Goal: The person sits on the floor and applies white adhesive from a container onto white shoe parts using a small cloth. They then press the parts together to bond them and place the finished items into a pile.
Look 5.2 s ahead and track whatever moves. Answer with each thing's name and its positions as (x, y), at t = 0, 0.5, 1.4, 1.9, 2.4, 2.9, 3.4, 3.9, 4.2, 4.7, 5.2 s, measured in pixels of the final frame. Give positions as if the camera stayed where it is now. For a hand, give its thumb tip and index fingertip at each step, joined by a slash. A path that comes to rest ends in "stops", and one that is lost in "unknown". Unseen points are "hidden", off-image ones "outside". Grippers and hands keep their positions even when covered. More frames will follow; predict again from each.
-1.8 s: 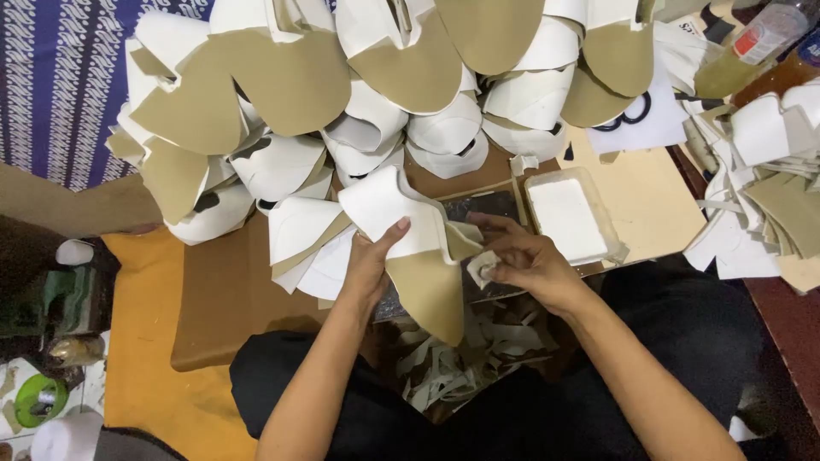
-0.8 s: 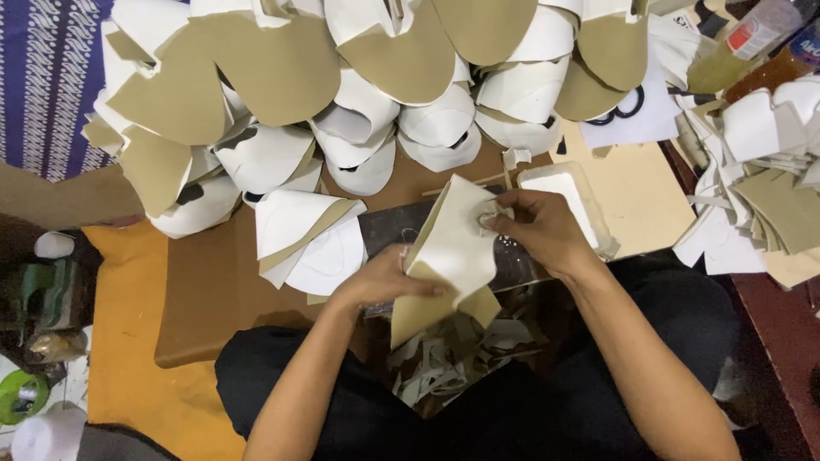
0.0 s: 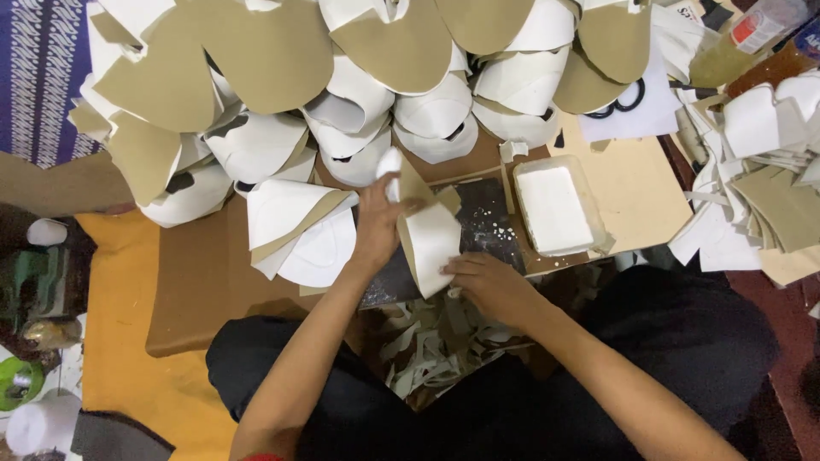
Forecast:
white and tan shoe upper: (425, 230) (424, 233) (427, 235) (426, 233) (426, 236) (432, 231) (431, 224) (430, 225) (424, 225) (415, 215) (423, 220)
small glue cloth: hidden hidden hidden (477, 255) (554, 183) (565, 181) (577, 237) (567, 220) (440, 216) (412, 228) (439, 237)
left hand: (420, 210)/(423, 206) (418, 196)/(408, 194) (408, 210)/(376, 167) (450, 257)/(438, 218) (423, 239)/(397, 209) (429, 237)/(397, 195) (437, 237)/(449, 223) (453, 277)/(419, 210) (453, 273)/(410, 217) (449, 271)/(398, 213) (449, 280)/(407, 215)
right hand: (455, 288)/(455, 286) (454, 301)/(454, 297) (458, 305)/(454, 298) (485, 260)/(476, 248) (559, 188)/(556, 180) (566, 187)/(567, 177) (579, 249)/(580, 237) (561, 228)/(564, 216) (437, 220)/(444, 212) (412, 226)/(416, 219) (437, 237)/(430, 230)

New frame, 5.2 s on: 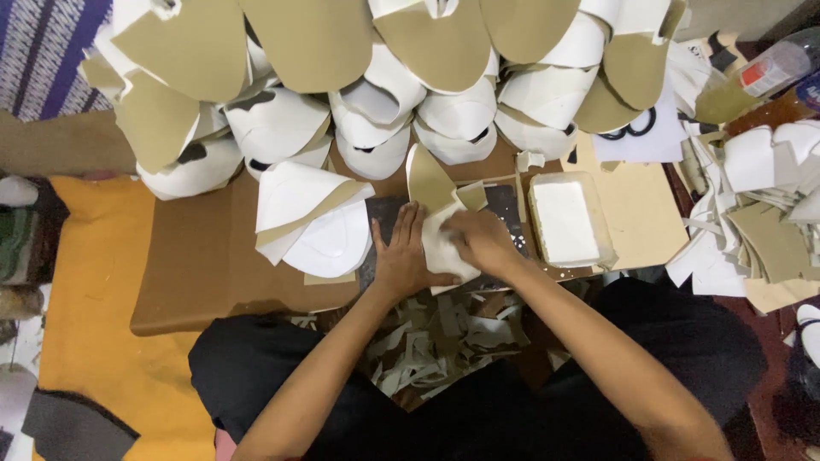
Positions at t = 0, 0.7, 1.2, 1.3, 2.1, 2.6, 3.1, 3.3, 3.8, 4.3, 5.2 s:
small glue cloth: (451, 236) (459, 193) (464, 249) (467, 224) (575, 210) (543, 241) (418, 232) (465, 269) (471, 248) (476, 289) (453, 258)
left hand: (458, 279)/(422, 210) (457, 280)/(422, 209) (459, 280)/(423, 210) (460, 281)/(422, 210) (447, 285)/(423, 226) stops
right hand: (450, 235)/(443, 227) (460, 195)/(464, 195) (472, 250)/(461, 243) (473, 219)/(466, 216) (579, 220)/(579, 209) (547, 248)/(541, 232) (422, 225)/(419, 235) (475, 264)/(464, 270) (471, 248)/(469, 243) (477, 293)/(475, 286) (451, 263)/(448, 258)

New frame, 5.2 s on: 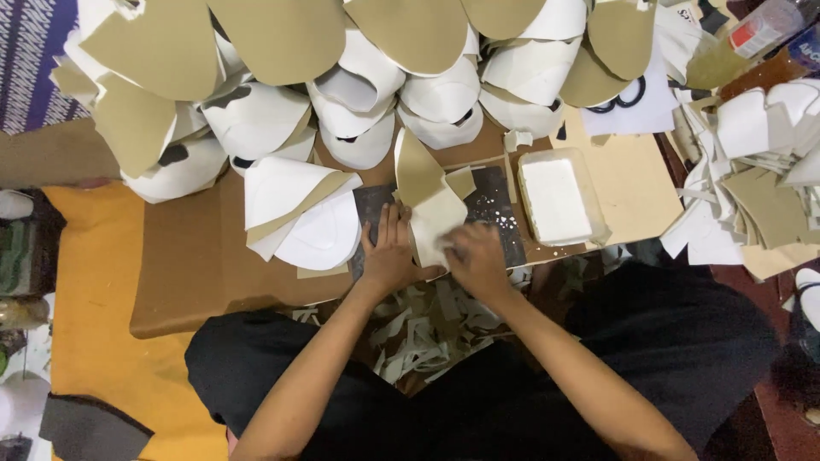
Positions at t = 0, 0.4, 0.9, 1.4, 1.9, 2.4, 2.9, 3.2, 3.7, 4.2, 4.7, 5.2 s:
small glue cloth: (445, 243) (446, 188) (446, 176) (462, 198) (464, 223) (467, 268) (452, 246) (427, 213) (423, 213) (450, 199) (472, 271) (476, 265)
right hand: (442, 249)/(440, 243) (447, 192)/(451, 186) (448, 178)/(453, 176) (461, 201)/(470, 203) (458, 223)/(455, 213) (471, 271)/(465, 265) (453, 243)/(450, 246) (428, 213)/(424, 212) (422, 217)/(422, 211) (452, 204)/(450, 195) (480, 274)/(472, 271) (477, 268)/(478, 265)

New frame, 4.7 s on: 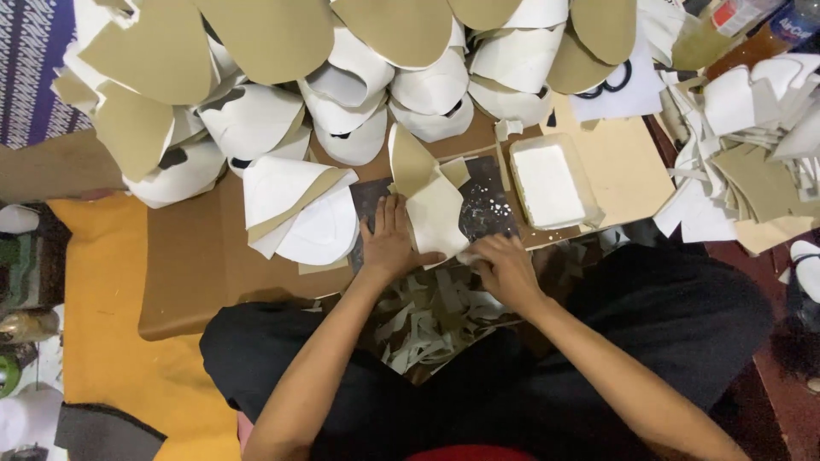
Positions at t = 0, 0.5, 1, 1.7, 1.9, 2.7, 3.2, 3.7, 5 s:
white and tan shoe upper: (428, 196) (428, 197) (427, 194) (425, 194) (424, 195) (418, 197) (425, 202) (437, 208) (419, 216)
small glue cloth: (466, 257) (471, 252) (472, 240) (460, 211) (462, 189) (466, 246) (459, 247) (484, 236) (461, 261)
left hand: (444, 257)/(402, 199) (444, 262)/(401, 201) (444, 260)/(401, 202) (443, 262)/(401, 202) (441, 263)/(400, 202) (446, 239)/(426, 242) (418, 197)/(415, 202) (427, 251)/(398, 239) (456, 194)/(435, 183)
right hand: (474, 260)/(466, 257) (472, 255)/(472, 252) (472, 247)/(478, 244) (461, 211)/(464, 210) (463, 191)/(466, 188) (462, 250)/(454, 235) (457, 250)/(455, 236) (485, 237)/(482, 221) (459, 262)/(452, 253)

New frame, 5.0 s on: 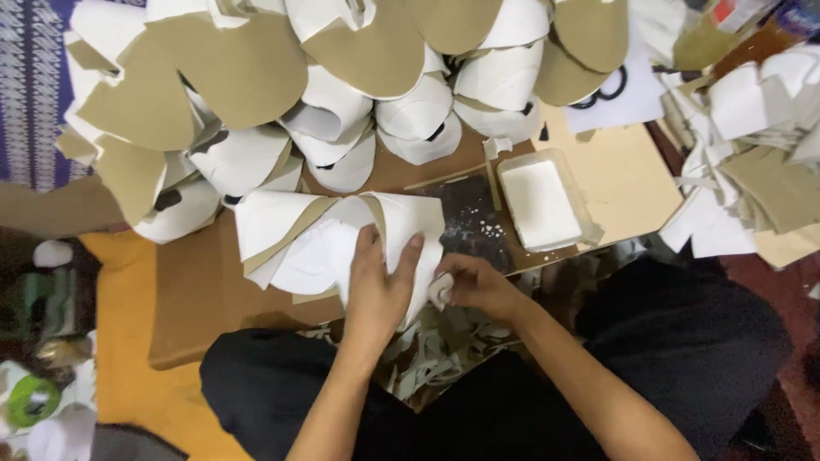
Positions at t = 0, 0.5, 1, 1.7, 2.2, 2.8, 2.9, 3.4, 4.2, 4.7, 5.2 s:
white and tan shoe upper: (391, 250) (402, 243) (407, 246) (404, 243) (401, 243) (402, 244) (401, 243) (404, 244) (406, 265) (415, 253) (415, 254)
small glue cloth: (441, 291) (448, 276) (553, 211) (547, 227) (458, 225) (463, 228) (456, 253) (466, 260) (445, 278) (467, 253) (537, 181)
left hand: (417, 231)/(403, 217) (407, 233)/(399, 236) (435, 233)/(414, 220) (448, 266)/(442, 217) (449, 263)/(441, 216) (445, 265)/(437, 217) (445, 266)/(437, 218) (395, 233)/(383, 191) (400, 255)/(384, 240) (408, 225)/(382, 203) (425, 250)/(411, 220)
right hand: (438, 292)/(432, 283) (441, 280)/(442, 268) (550, 218)/(553, 204) (554, 243)/(554, 233) (456, 221)/(455, 213) (464, 228)/(461, 226) (456, 255)/(451, 251) (457, 265)/(453, 243) (441, 284)/(437, 268) (475, 258)/(471, 241) (546, 193)/(543, 186)

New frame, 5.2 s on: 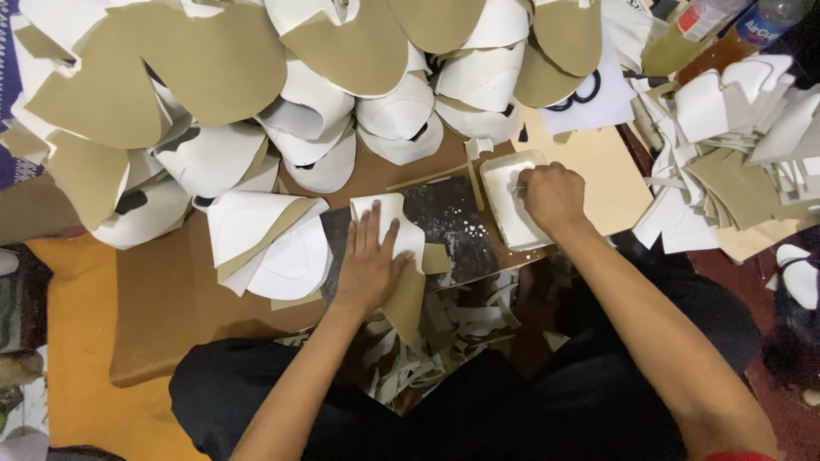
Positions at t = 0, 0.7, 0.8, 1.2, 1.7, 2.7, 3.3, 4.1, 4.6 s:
small glue cloth: (519, 183) (526, 221) (452, 220) (389, 198) (390, 252) (425, 243) (410, 227) (385, 218) (379, 246)
left hand: (411, 253)/(396, 223) (399, 279)/(371, 215) (398, 283)/(368, 218) (399, 283)/(363, 217) (395, 283)/(364, 217) (400, 281)/(366, 219) (399, 282)/(368, 219) (399, 286)/(367, 218) (394, 280)/(364, 215)
right hand: (528, 194)/(525, 188) (520, 231)/(521, 216) (461, 231)/(459, 212) (393, 201)/(391, 197) (394, 251)/(388, 256) (430, 241)/(422, 234) (413, 231)/(410, 226) (387, 220)/(385, 214) (375, 245)/(373, 234)

